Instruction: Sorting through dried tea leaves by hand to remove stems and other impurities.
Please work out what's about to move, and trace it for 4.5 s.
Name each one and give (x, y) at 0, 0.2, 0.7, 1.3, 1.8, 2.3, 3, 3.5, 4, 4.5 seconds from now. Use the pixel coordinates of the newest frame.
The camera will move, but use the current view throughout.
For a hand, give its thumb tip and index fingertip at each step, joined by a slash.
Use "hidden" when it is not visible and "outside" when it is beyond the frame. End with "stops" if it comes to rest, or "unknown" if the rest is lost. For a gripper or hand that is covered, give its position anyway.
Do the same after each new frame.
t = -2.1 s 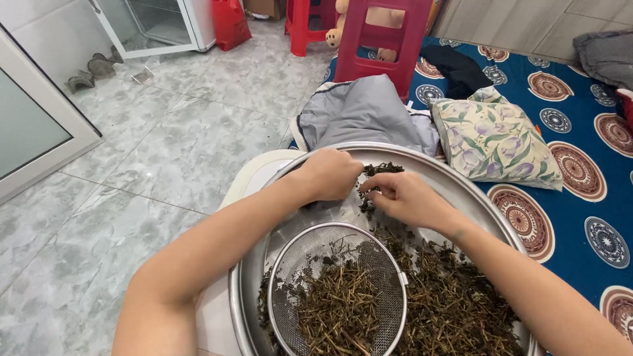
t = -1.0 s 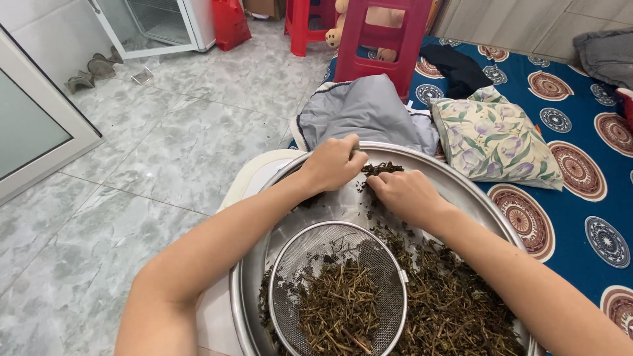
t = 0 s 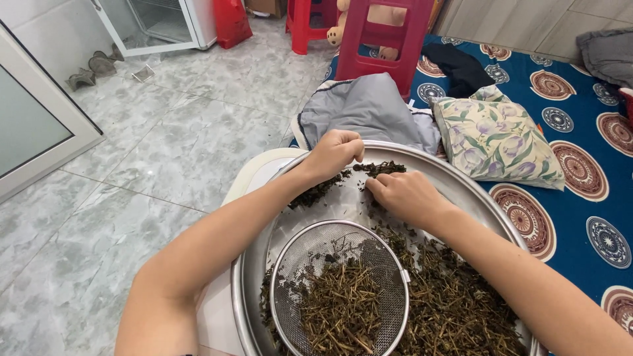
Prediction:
small clump of dark dried tea leaves: (381, 173) (379, 172) (381, 177) (384, 182) (384, 181) (386, 180) (382, 182) (383, 185) (380, 186) (396, 185)
left hand: (362, 150)/(363, 159) (364, 150)/(363, 161) (383, 141)/(384, 176) (364, 166)/(367, 168) (358, 181)/(361, 179) (361, 173)/(362, 171) (349, 141)/(350, 146) (358, 173)/(375, 170) (360, 169)/(363, 171) (363, 169)/(371, 167)
right hand: (378, 190)/(373, 185) (374, 185)/(376, 177) (374, 167)/(371, 161) (393, 170)/(387, 173) (396, 169)/(389, 169) (398, 170)/(392, 167) (396, 174)/(383, 165) (397, 177)/(383, 174) (384, 176)/(378, 176) (415, 145)/(415, 151)

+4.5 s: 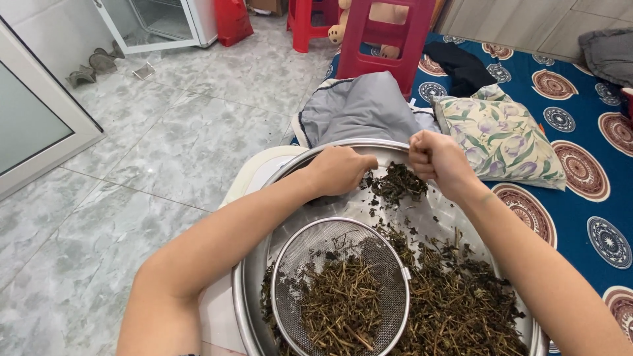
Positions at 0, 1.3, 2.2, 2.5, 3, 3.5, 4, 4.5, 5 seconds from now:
small clump of dark dried tea leaves: (398, 184) (382, 185) (378, 183) (378, 183) (388, 189) stops
left hand: (365, 167)/(373, 166) (363, 140)/(360, 148) (350, 141)/(352, 146) (352, 144)/(352, 149) (354, 149)/(360, 153) (378, 149)/(382, 155) (378, 146)/(379, 152) (377, 145)/(375, 154) (351, 137)/(352, 139)
right hand: (417, 144)/(417, 150) (379, 175)/(381, 173) (370, 178)/(365, 176) (368, 179)/(366, 177) (379, 160)/(377, 157) (382, 150)/(378, 148) (380, 157)/(380, 148) (382, 155)/(382, 151) (389, 159)/(392, 158)

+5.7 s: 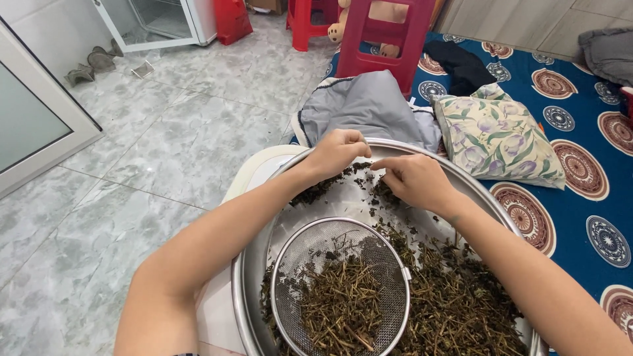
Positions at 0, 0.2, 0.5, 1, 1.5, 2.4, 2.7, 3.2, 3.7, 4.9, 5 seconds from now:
small clump of dark dried tea leaves: (385, 190) (382, 190) (382, 189) (380, 188) (380, 187) (393, 187) (393, 181) (399, 177) (404, 182) (400, 180) (399, 180)
left hand: (366, 149)/(368, 155) (363, 157)/(369, 159) (363, 158)/(368, 159) (351, 165)/(361, 163) (355, 169)/(360, 166) (366, 169)/(365, 165) (375, 182)/(393, 182) (366, 182)/(384, 177) (377, 183)/(370, 170) (370, 187)/(387, 182) (383, 197)/(390, 187)
right hand: (390, 175)/(374, 169) (385, 178)/(370, 172) (385, 179)/(371, 171) (386, 175)/(375, 168) (384, 177)/(375, 173) (391, 163)/(392, 162) (406, 195)/(411, 194) (409, 201)/(412, 205) (448, 136)/(450, 141) (406, 177)/(406, 186) (407, 181)/(424, 191)

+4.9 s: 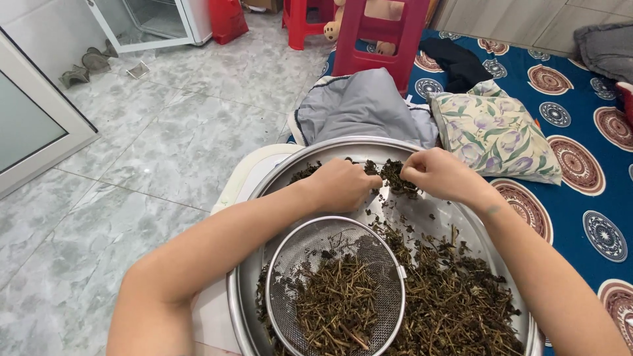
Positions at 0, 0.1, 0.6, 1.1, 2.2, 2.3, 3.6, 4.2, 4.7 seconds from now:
small clump of dark dried tea leaves: (397, 178) (395, 178) (387, 174) (389, 173) (377, 172) (377, 171) (374, 173) (379, 169) (382, 170)
left hand: (367, 186)/(384, 180) (379, 195)/(387, 185) (367, 186)/(380, 179) (364, 181)/(390, 165) (355, 174)/(369, 176) (356, 174)/(366, 177) (353, 167)/(366, 160) (361, 186)/(366, 181) (362, 176)/(359, 172)
right hand: (402, 175)/(402, 184) (403, 179)/(420, 189) (383, 182)/(393, 182) (403, 170)/(404, 169) (388, 176)/(383, 173) (389, 177)/(386, 174) (392, 171)/(384, 169) (399, 178)/(388, 180) (390, 180)/(377, 178)

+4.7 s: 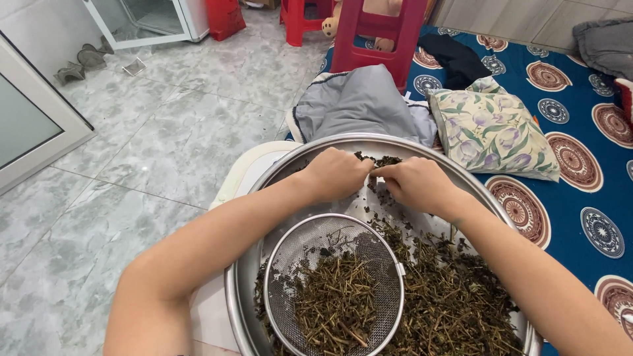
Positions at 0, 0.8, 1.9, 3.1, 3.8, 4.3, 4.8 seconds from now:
small clump of dark dried tea leaves: (380, 167) (374, 167) (376, 167) (393, 170) (384, 168) (378, 168) (377, 171)
left hand: (360, 173)/(357, 169) (348, 141)/(350, 142) (359, 144)/(355, 158) (358, 174)/(374, 174) (361, 176)/(373, 178) (360, 177)/(368, 179) (360, 167)/(358, 162)
right hand: (388, 178)/(375, 175) (390, 178)/(382, 182) (377, 187)/(377, 188) (420, 145)/(413, 140) (388, 192)/(385, 189) (389, 175)/(389, 171) (388, 170)/(381, 166)

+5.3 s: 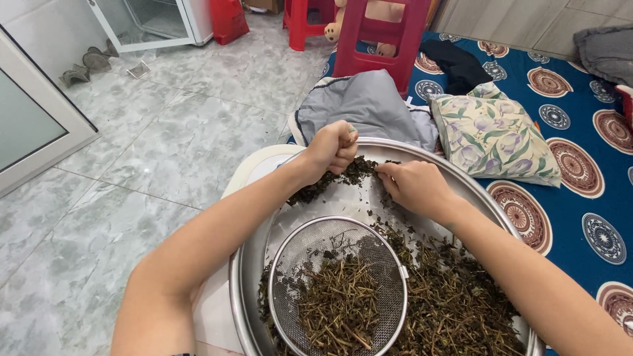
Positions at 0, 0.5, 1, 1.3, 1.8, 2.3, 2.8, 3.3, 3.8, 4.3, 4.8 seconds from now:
small clump of dark dried tea leaves: (369, 169) (369, 169) (378, 169) (381, 168) (383, 173) (387, 167) (386, 167) (387, 167) (395, 172) stops
left hand: (351, 136)/(350, 137) (347, 143)/(354, 142) (365, 179)/(372, 175) (367, 177)/(366, 179) (361, 169)/(364, 165) (358, 165)/(358, 161) (356, 163)/(358, 159) (359, 165)/(362, 155) (359, 162)/(365, 149) (359, 162)/(362, 150) (353, 157)/(355, 149)
right hand: (385, 173)/(379, 170) (384, 177)/(385, 177) (391, 168)/(391, 164) (393, 168)/(386, 155) (391, 171)/(388, 167) (383, 182)/(383, 179) (382, 182)/(384, 178) (383, 183)/(382, 180) (386, 161)/(389, 161) (419, 130)/(425, 144) (408, 138)/(398, 140)

